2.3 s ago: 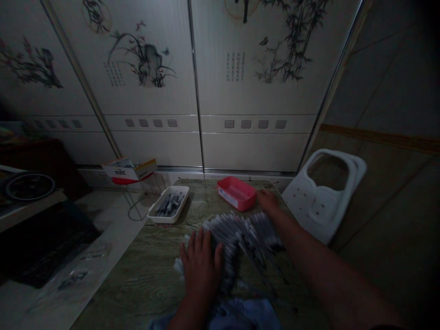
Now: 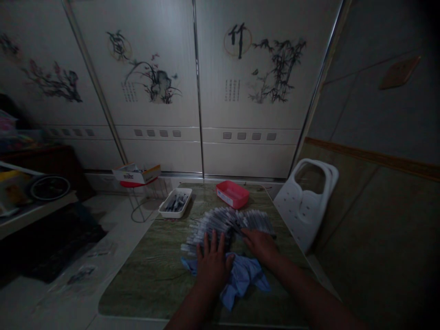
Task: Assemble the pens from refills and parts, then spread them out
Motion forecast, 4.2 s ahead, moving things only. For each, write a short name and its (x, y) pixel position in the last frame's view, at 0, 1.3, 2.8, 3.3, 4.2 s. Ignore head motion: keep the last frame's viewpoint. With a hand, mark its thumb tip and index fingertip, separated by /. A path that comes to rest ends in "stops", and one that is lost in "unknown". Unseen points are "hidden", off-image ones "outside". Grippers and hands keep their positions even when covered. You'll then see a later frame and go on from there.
blue cloth: (239, 275) (234, 279) (235, 284) stops
left hand: (229, 257)/(224, 235) (222, 283)/(224, 267) (225, 289)/(232, 270) (225, 291)/(229, 277) (224, 286)/(225, 273)
right hand: (245, 239)/(241, 230) (248, 248)/(246, 239) (262, 272)/(253, 281) (258, 276)/(255, 290) (249, 261)/(250, 271)

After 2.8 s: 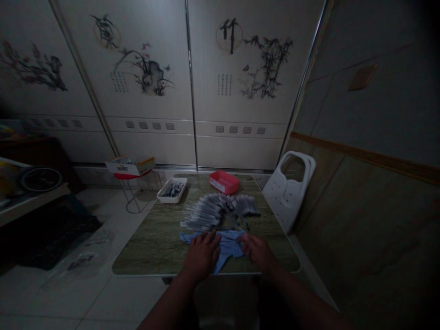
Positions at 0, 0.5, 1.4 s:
right hand: (245, 234)/(238, 243) (242, 237)/(240, 249) (236, 229)/(237, 236)

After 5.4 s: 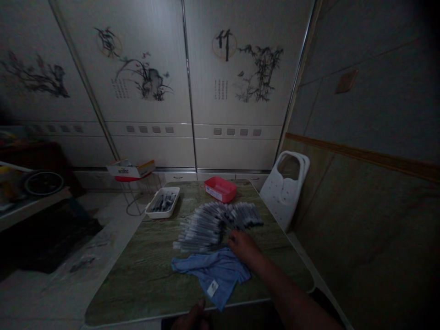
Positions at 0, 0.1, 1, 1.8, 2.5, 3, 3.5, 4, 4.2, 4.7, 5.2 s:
blue cloth: (217, 272) (217, 272) (216, 285) (216, 303) (224, 294) (227, 294) (219, 299) stops
clear pen barrel: hidden hidden hidden hidden hidden hidden hidden (186, 250) (191, 251) (206, 253) (213, 256)
right hand: (229, 242)/(230, 243) (230, 242)/(231, 244) (229, 264)/(232, 265) (214, 272)/(215, 268) (248, 277)/(248, 277) (250, 263)/(249, 265) (222, 267)/(221, 267) (222, 261)/(224, 262) (227, 259)/(228, 262) (221, 262)/(217, 274) (216, 255)/(212, 267)

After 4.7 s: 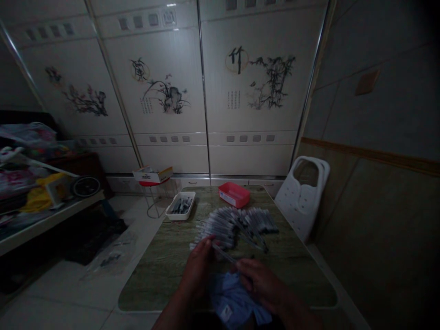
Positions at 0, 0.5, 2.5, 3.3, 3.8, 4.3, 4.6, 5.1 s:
clear pen barrel: (222, 253) (229, 256) (233, 258) (235, 257) (234, 257) (231, 255) stops
left hand: (211, 241)/(215, 237) (217, 239)/(222, 236) (214, 243)/(213, 242) (209, 244)/(211, 244) (226, 249)/(229, 251) (222, 248)/(222, 251) stops
right hand: (237, 262)/(233, 274) (232, 256)/(228, 267) (244, 256)/(243, 268) (247, 256)/(247, 262) (243, 250)/(238, 260) (241, 252)/(239, 269) stops

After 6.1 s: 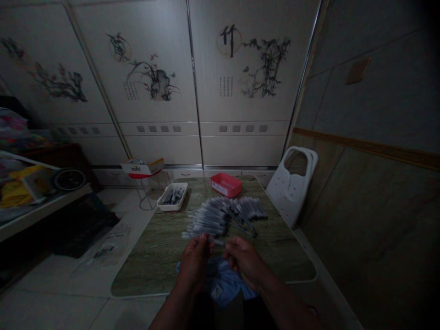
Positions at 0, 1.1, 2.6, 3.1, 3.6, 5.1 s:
clear pen barrel: (217, 242) (216, 242) (237, 221) (236, 221) hidden hidden
clear pen barrel: hidden hidden hidden (197, 238) (205, 241) (210, 241)
left hand: (207, 235)/(207, 240) (206, 234)/(205, 240) (195, 237)/(193, 238) (199, 238)/(191, 234) (205, 242)/(201, 237) (205, 234)/(208, 232)
right hand: (226, 242)/(227, 249) (223, 243)/(226, 247) (241, 229)/(240, 231) (241, 230)/(242, 233) (245, 244)/(242, 243) (230, 249)/(227, 263)

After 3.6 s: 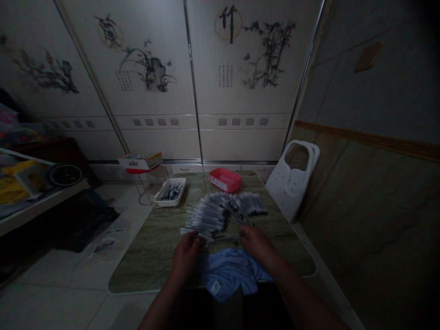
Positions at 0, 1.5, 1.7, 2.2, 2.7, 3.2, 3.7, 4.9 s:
clear pen barrel: (203, 237) (208, 238) (211, 245) (211, 248) (227, 247) (226, 247) (222, 242) (220, 240)
thin pen refill: (229, 238) (222, 246) (220, 254) hidden hidden hidden hidden hidden
left hand: (203, 239)/(199, 233) (203, 231)/(206, 229) (202, 231)/(207, 227) (201, 232)/(202, 233) (203, 231)/(205, 237) (222, 241)/(225, 243) (213, 234)/(214, 234) (211, 233)/(211, 236)
right hand: (244, 240)/(241, 239) (229, 247)/(226, 260) (226, 251)/(219, 264) (219, 259)/(221, 272) (232, 255)/(234, 267) (228, 250)/(227, 260) (232, 240)/(228, 256) (228, 237)/(225, 251)

